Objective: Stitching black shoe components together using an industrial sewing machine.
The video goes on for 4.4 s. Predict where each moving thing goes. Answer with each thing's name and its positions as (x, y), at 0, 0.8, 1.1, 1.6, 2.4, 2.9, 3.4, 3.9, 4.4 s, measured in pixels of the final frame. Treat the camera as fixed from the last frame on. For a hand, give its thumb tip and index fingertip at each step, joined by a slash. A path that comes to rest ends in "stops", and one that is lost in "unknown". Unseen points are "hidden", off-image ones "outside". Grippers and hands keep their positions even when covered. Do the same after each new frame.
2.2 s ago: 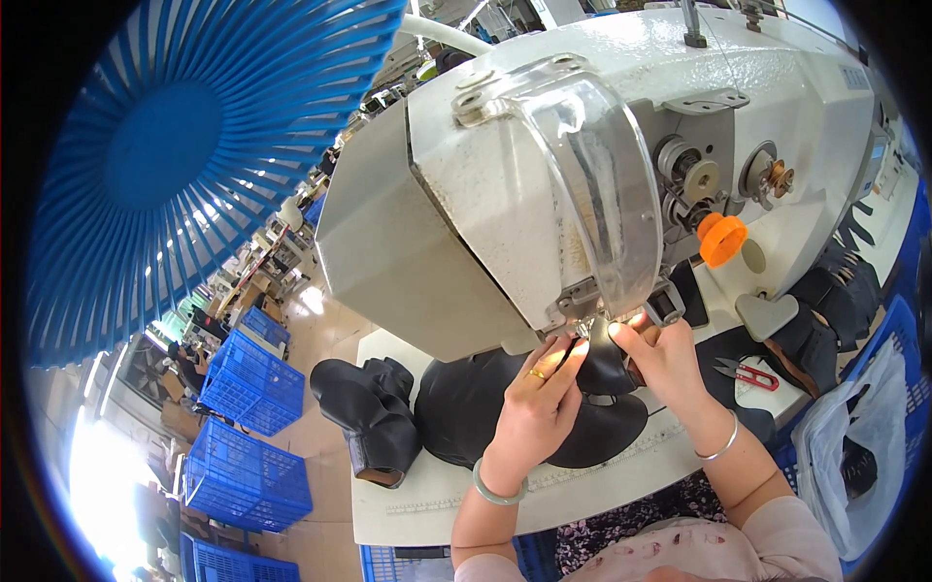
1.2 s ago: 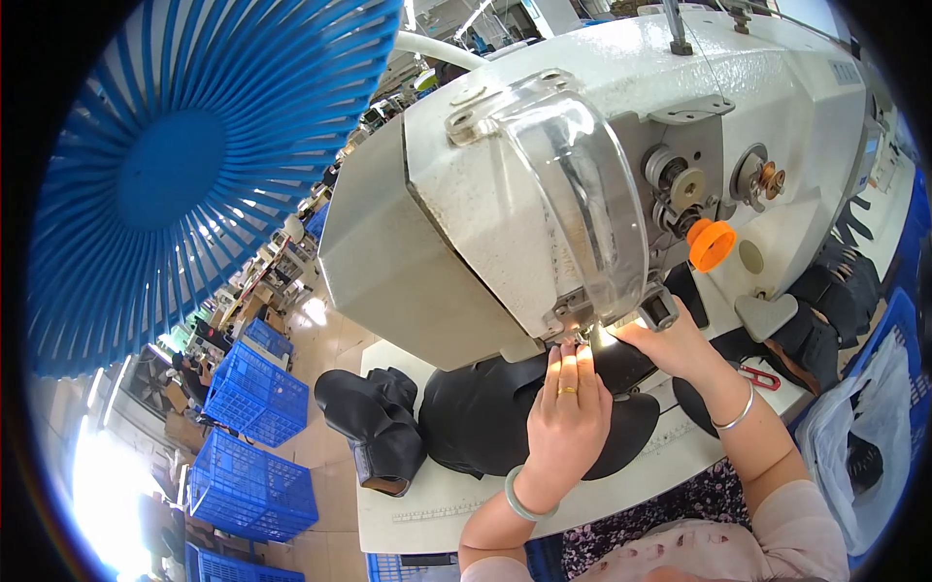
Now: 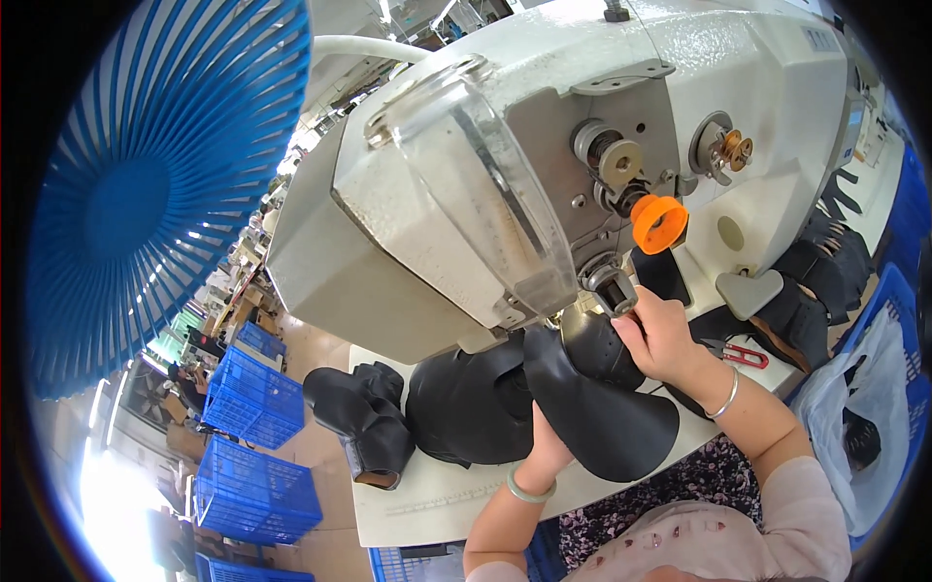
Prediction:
black leather shoe upper: (597, 390) (595, 389) (607, 390) (603, 382) (615, 375) (621, 366) (622, 363) (608, 386) (615, 381)
left hand: (592, 397)/(576, 367) (586, 430)/(594, 401) (591, 423)/(595, 415) (544, 386)/(565, 343) (557, 387)/(569, 345) (547, 387)/(568, 345) (563, 387)/(574, 345) (567, 389)/(568, 351) (560, 381)/(567, 343)
right hand: (615, 323)/(618, 306) (602, 327)/(617, 320) (606, 319)/(616, 317) (604, 317)/(618, 318) (606, 304)/(621, 308) (603, 290)/(618, 293) (607, 282)/(626, 282) (605, 286)/(617, 281) (608, 284)/(617, 275)

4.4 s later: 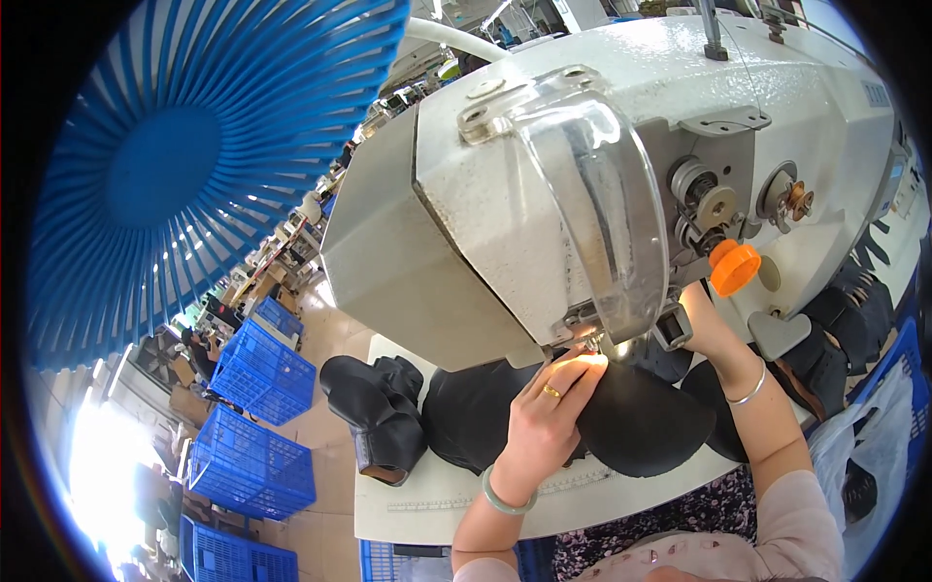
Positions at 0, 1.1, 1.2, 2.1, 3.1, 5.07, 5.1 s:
black leather shoe upper: (641, 407) (639, 407) (636, 406) (601, 407) (631, 396) (608, 395) (609, 395)
left hand: (588, 401)/(601, 364) (594, 407)/(601, 363) (592, 407)/(601, 363) (567, 397)/(587, 360) (597, 417)/(614, 371) (577, 415)/(596, 370) (578, 415)/(595, 369)
right hand: (646, 309)/(655, 301) (641, 307)/(645, 299) (645, 310)/(653, 305) (649, 315)/(659, 320) (642, 326)/(650, 321) (643, 325)/(651, 312) (642, 324)/(650, 311)

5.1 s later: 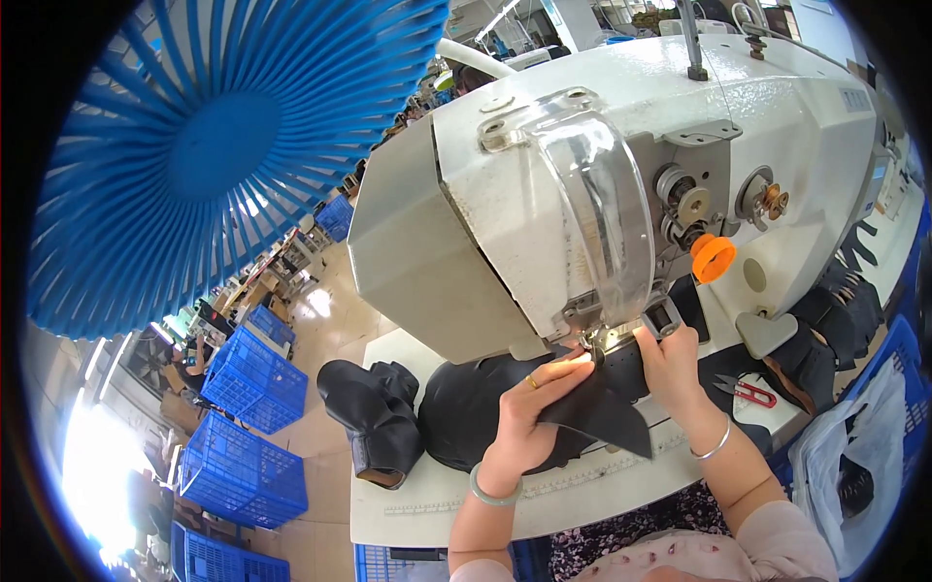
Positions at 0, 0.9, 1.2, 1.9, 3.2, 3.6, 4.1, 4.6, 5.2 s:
black leather shoe upper: (604, 393) (615, 389) (619, 387) (620, 384) (627, 376) (632, 369) (633, 374) (631, 367) (626, 357)
left hand: (574, 413)/(591, 367) (568, 415)/(600, 368) (564, 415)/(601, 368) (563, 413)/(598, 366) (550, 407)/(590, 359) (586, 416)/(605, 375) (588, 409)/(604, 371) (588, 401)/(605, 363) (579, 397)/(588, 360)
right hand: (634, 326)/(641, 313) (637, 323)/(644, 310) (635, 331)/(644, 321) (624, 345)/(639, 328) (639, 313)/(659, 325) (635, 315)/(661, 319) (634, 323)/(660, 330) (634, 318)/(658, 319) (644, 315)/(660, 319)

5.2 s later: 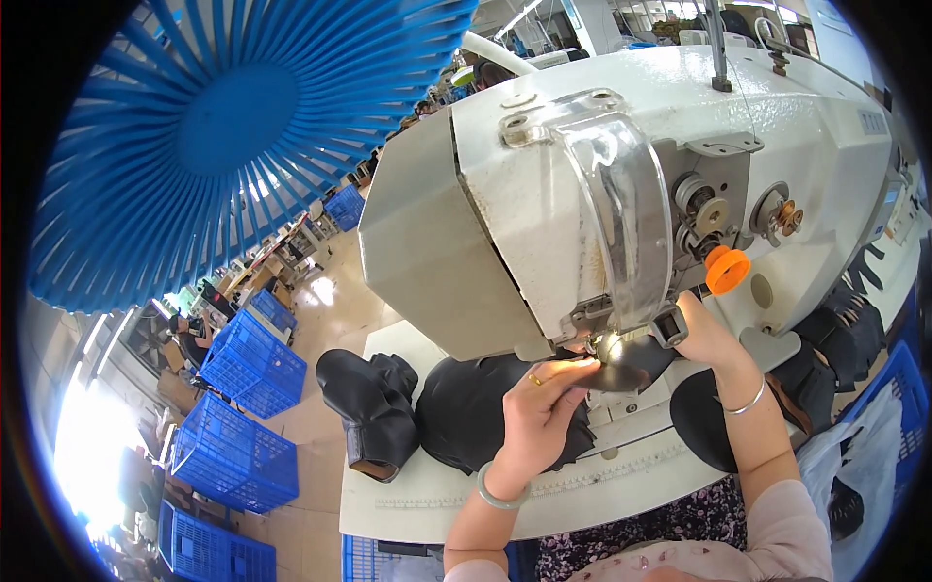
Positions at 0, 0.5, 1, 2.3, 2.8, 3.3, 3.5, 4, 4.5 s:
black leather shoe upper: (629, 364) (633, 376) (627, 375) (622, 376) (625, 375) (619, 372) (616, 369) (610, 375) (609, 383)
left hand: (579, 401)/(591, 365) (582, 406)/(604, 369) (581, 394)/(600, 366) (572, 406)/(596, 372) (586, 406)/(605, 374) (583, 396)/(597, 372) (580, 389)/(593, 370) (574, 380)/(588, 369) (573, 378)/(588, 366)
right hand: (649, 323)/(665, 328) (643, 323)/(662, 323) (639, 325)/(667, 331) (640, 362)/(654, 393) (638, 360)/(649, 394) (630, 360)/(642, 392) (627, 355)/(640, 386) (626, 360)/(650, 357) (625, 355)/(645, 343)

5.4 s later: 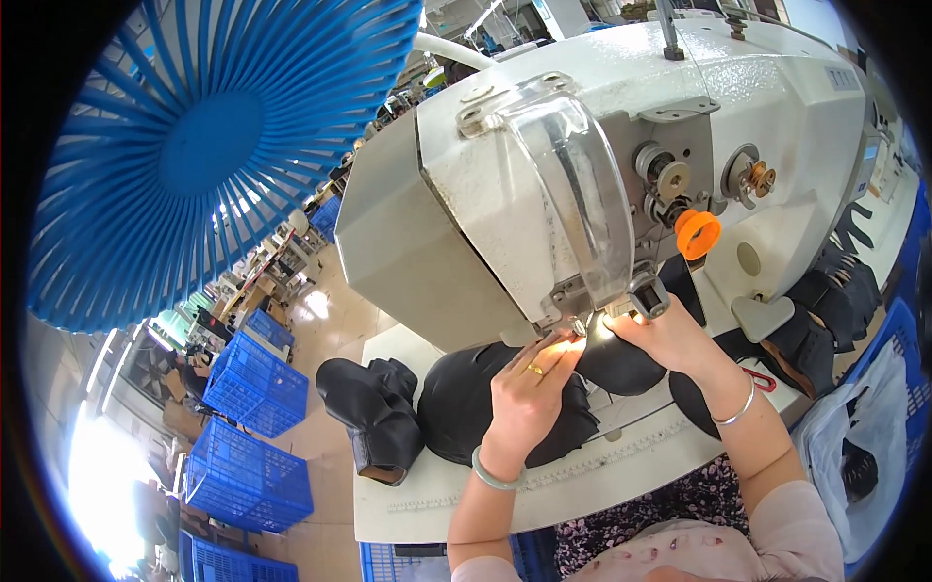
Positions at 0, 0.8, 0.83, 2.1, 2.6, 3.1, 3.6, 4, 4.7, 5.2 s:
black leather shoe upper: (617, 361) (626, 343) (627, 343) (618, 330) (619, 327) (623, 318) (622, 322) (667, 341) (617, 434) (522, 457)
left hand: (561, 366)/(577, 346) (567, 365)/(581, 348) (566, 365)/(581, 348) (572, 363)/(582, 346) (569, 363)/(584, 347) (561, 349)/(572, 344) (559, 350)/(572, 348) (621, 392)/(626, 379) (599, 486)/(591, 439) (479, 479)/(457, 451)
right hand: (613, 324)/(624, 308) (602, 317)/(606, 304) (601, 316)/(606, 304) (623, 299)/(637, 293) (617, 284)/(626, 283) (612, 279)/(613, 273) (613, 278)/(615, 273) (694, 322)/(699, 339) (660, 458)/(647, 428) (638, 460)/(627, 425)

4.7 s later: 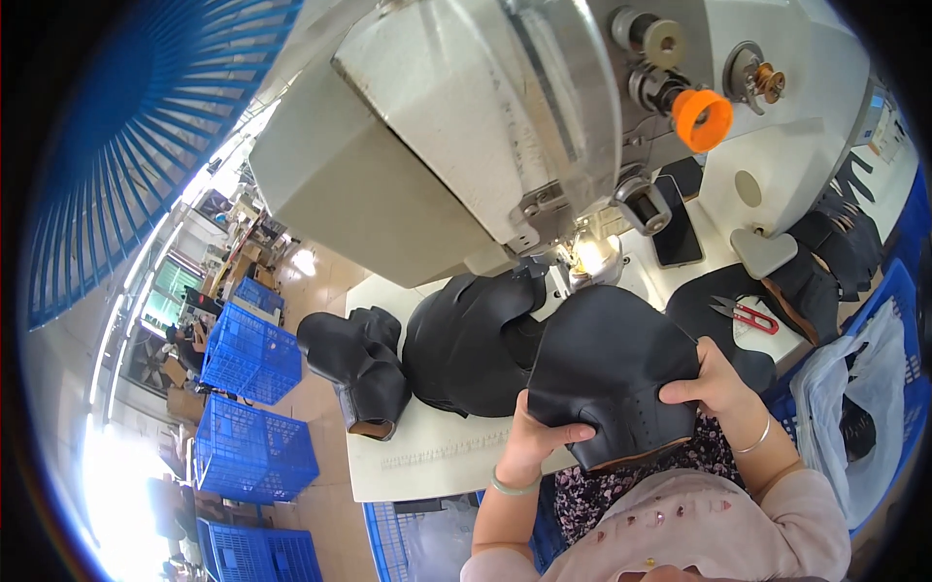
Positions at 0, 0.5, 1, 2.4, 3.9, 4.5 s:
black leather shoe upper: (612, 375) (513, 402) (362, 369) stops
black shoe heel piece with brown lining: (804, 295) (804, 295) (804, 295) (800, 320) (626, 284) (625, 288)
U-shaped black leather vamp piece: (463, 349) (463, 349) (463, 349) (463, 349) (550, 345) (576, 356)
left hand: (595, 433)/(583, 381) (468, 428)/(443, 399) (341, 386)/(335, 392) (599, 415)/(613, 397) (540, 344)/(546, 297) (567, 327)/(577, 280)
right hand: (658, 402)/(643, 368) (635, 404)/(622, 365) (668, 384)/(661, 379) (794, 364)/(800, 348) (635, 302)/(613, 283) (643, 295)/(601, 279)

